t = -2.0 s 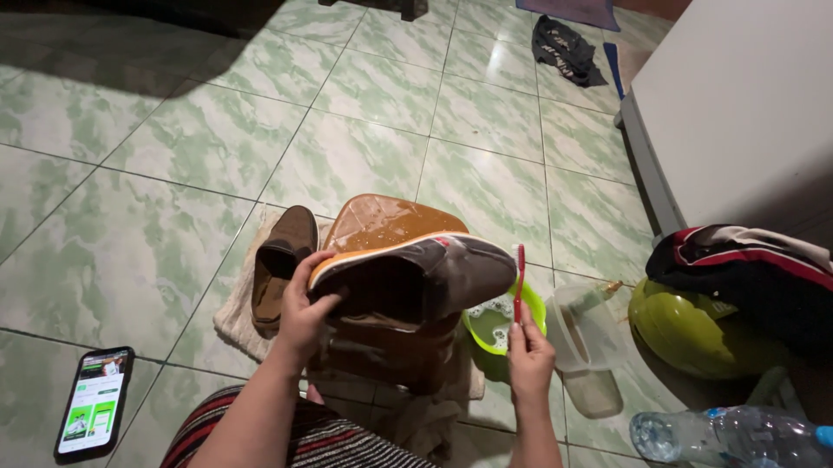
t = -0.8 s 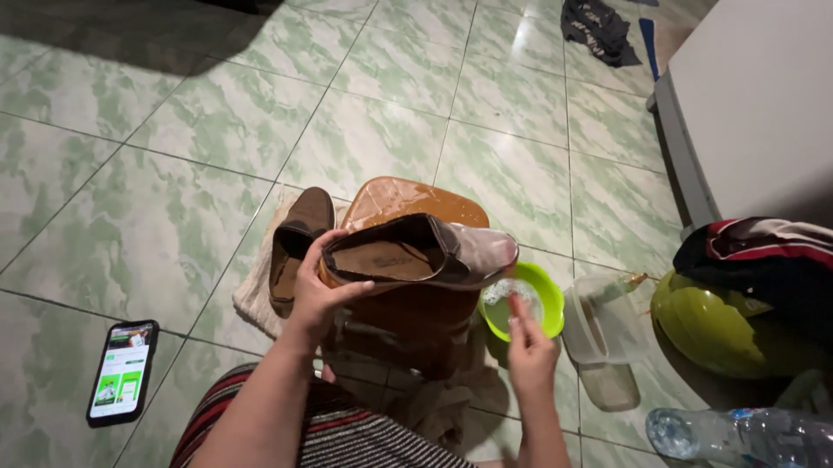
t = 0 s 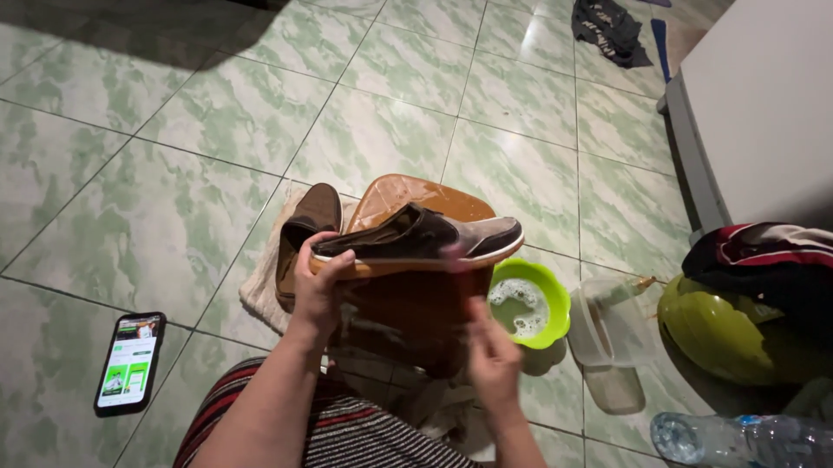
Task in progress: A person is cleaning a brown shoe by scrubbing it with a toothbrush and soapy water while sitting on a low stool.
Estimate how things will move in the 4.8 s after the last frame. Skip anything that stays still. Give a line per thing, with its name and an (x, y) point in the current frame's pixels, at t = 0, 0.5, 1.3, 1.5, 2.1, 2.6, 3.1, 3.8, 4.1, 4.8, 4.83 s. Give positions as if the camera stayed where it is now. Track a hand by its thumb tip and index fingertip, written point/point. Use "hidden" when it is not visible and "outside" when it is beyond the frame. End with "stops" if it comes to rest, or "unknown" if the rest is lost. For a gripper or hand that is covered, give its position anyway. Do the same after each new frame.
brown loafer with orange sole: (416, 243) (421, 250) (418, 269) (419, 269) (422, 269) (420, 266) (423, 267) (428, 281) (434, 274) stops
red toothbrush: (465, 279) (538, 329) (525, 321) (524, 318) (537, 331) (497, 308) (541, 295) (555, 290) stops
left hand: (351, 257)/(337, 238) (363, 262)/(333, 233) (360, 261)/(327, 233) (355, 257)/(327, 234) (357, 260)/(344, 236) (358, 260)/(344, 232) (357, 272)/(342, 233) (358, 286)/(345, 237) (380, 294)/(366, 251) (383, 291)/(372, 256) (384, 290)/(373, 257)
right hand: (476, 329)/(481, 302) (552, 351)/(548, 336) (531, 347)/(522, 332) (532, 347)/(525, 333) (548, 372)/(536, 351) (522, 350)/(525, 324) (545, 343)/(551, 316) (554, 343)/(562, 312) (557, 341)/(565, 313) (556, 333)/(562, 311) (558, 333)/(564, 312)

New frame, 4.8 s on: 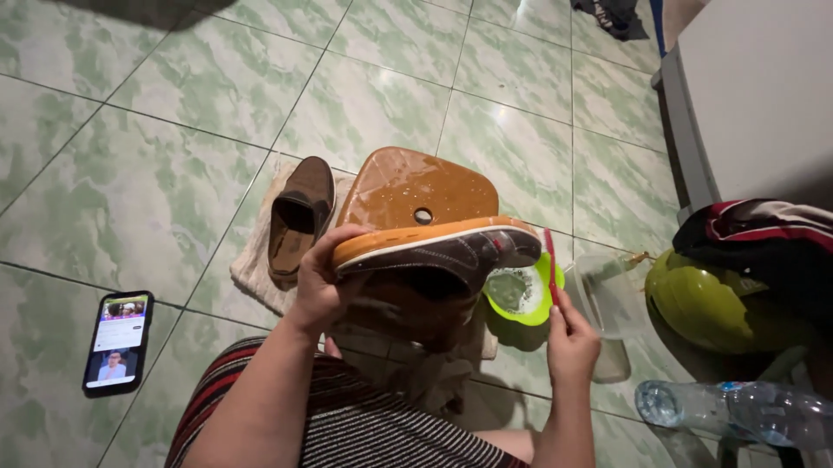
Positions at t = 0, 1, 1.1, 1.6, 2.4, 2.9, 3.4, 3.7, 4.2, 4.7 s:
brown loafer with orange sole: (437, 255) (432, 244) (431, 241) (422, 232) (424, 242) (408, 240) (415, 231) (418, 233) (415, 232) (421, 241)
red toothbrush: (552, 269) (543, 269) (553, 262) (535, 259) (494, 269) (525, 268) (457, 282) (510, 270) (507, 267) (483, 273)
left hand: (381, 268)/(369, 233) (374, 253)/(352, 218) (374, 254)/(351, 216) (361, 252)/(333, 205) (361, 262)/(343, 211) (330, 240)/(334, 216) (342, 240)/(339, 225) (344, 241)/(339, 231) (342, 244)/(332, 239) (362, 252)/(335, 224)
right hand: (554, 309)/(561, 288) (544, 303)/(552, 285) (549, 307)/(557, 288) (527, 302)/(536, 280) (503, 310)/(509, 288) (513, 306)/(524, 287) (473, 322)/(477, 299) (500, 313)/(508, 292) (504, 314)/(512, 290) (493, 311)/(500, 289)

